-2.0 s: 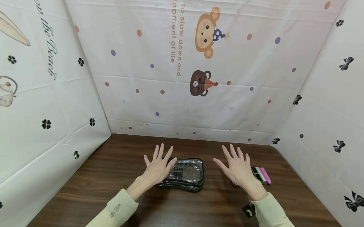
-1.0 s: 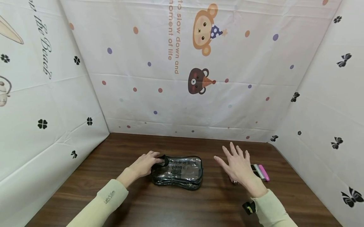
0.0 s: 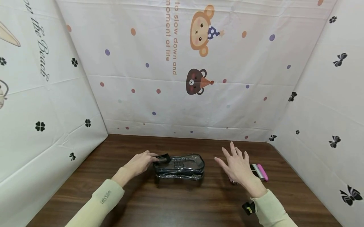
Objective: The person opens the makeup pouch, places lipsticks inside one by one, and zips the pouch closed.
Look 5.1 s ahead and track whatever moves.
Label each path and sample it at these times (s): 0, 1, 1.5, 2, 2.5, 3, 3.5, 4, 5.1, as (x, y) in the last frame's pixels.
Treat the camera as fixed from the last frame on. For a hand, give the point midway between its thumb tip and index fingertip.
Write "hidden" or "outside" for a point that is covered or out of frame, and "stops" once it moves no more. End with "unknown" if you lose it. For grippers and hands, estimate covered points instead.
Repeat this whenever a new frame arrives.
clear makeup pouch with black trim: (179, 166) (186, 150) (186, 155) (186, 160) (186, 161) (185, 161) (186, 161) (186, 160) (184, 158)
left hand: (155, 163) (176, 145) (180, 141) (184, 142) (186, 141) (186, 143) (187, 144) (187, 144) (183, 139)
right hand: (222, 154) (213, 149) (199, 143) (190, 146) (188, 147) (191, 147) (197, 146) (199, 145) (208, 146)

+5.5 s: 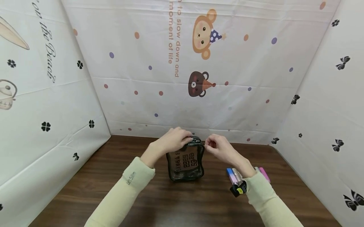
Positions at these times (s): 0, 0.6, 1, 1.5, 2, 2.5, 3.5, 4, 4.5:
clear makeup pouch with black trim: (185, 160) (193, 157) (197, 157) (196, 165) (198, 165) stops
left hand: (193, 141) (193, 137) (183, 142) (177, 158) (176, 163) stops
right hand: (208, 148) (207, 144) (206, 147) (197, 157) (184, 162) (181, 161) (181, 166) (181, 160) (185, 160)

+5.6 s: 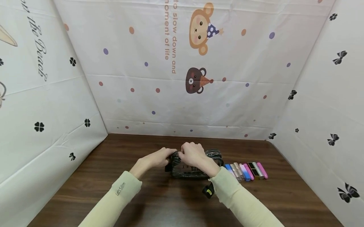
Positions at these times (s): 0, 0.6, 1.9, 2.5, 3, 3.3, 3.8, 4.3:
right hand: (183, 157) (183, 157) (187, 156) (189, 157) (191, 157) (192, 158) (194, 158) (196, 157)

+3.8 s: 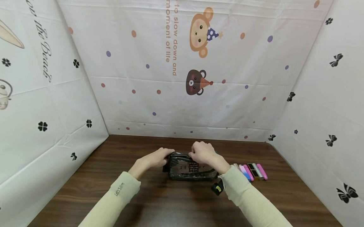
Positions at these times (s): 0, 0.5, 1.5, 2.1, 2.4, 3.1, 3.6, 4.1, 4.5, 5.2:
left hand: (172, 161) (172, 160) (172, 160) (170, 159) (170, 159) (169, 159) (168, 159) (167, 157) (167, 157) (168, 154)
right hand: (194, 158) (196, 157) (198, 158) (200, 156) (201, 156) (206, 155) (211, 154) (218, 152) (221, 155) (222, 164)

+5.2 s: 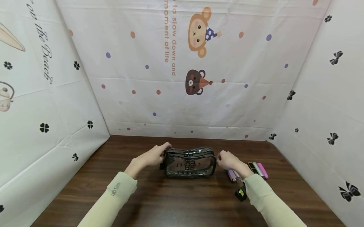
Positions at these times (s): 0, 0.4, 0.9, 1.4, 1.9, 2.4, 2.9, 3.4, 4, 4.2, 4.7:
blue and pink lipstick: (231, 174) (231, 174) (230, 172) (226, 172) (224, 156) (219, 148) (213, 145) (205, 144) (194, 146) (190, 148) (183, 152)
left hand: (168, 154) (177, 154) stops
right hand: (222, 164) (221, 164) (229, 173) (228, 174) (228, 161) (222, 152) (217, 149) (208, 147) (196, 150) (192, 151) (186, 155)

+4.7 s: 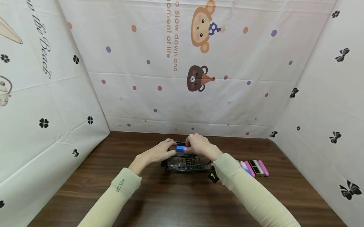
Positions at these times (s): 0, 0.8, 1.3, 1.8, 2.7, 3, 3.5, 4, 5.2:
blue and pink lipstick: (184, 149) (181, 151) (181, 153) (186, 164) stops
metallic rose-gold lipstick: hidden hidden hidden hidden (232, 169) (230, 171) (229, 163) (226, 151) (205, 143)
right hand: (187, 153) (182, 154) (181, 155) (199, 142) (235, 170) (232, 171) (231, 164) (231, 155) (207, 146)

